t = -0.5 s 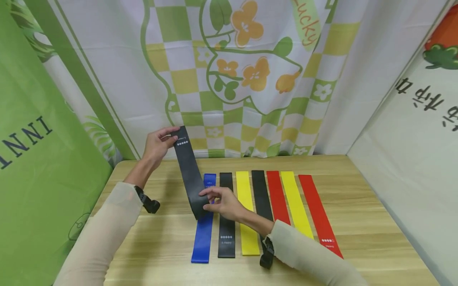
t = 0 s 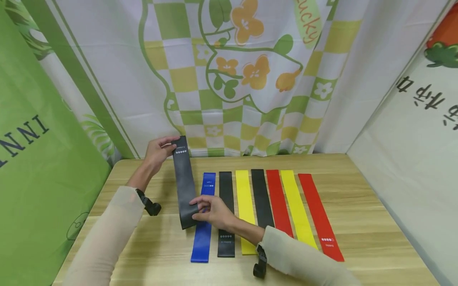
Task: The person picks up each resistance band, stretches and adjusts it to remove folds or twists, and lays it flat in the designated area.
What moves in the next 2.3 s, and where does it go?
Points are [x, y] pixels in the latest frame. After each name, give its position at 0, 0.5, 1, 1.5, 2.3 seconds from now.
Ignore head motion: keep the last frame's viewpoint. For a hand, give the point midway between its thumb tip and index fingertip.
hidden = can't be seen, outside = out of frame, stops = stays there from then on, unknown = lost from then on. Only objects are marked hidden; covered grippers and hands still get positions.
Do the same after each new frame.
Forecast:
black resistance band: [185, 183] [184, 193] [185, 204] [185, 210] [184, 213]
left hand: [182, 142] [185, 154] [189, 165] [191, 172] [192, 176]
right hand: [195, 210] [188, 220] [185, 232] [183, 239] [185, 241]

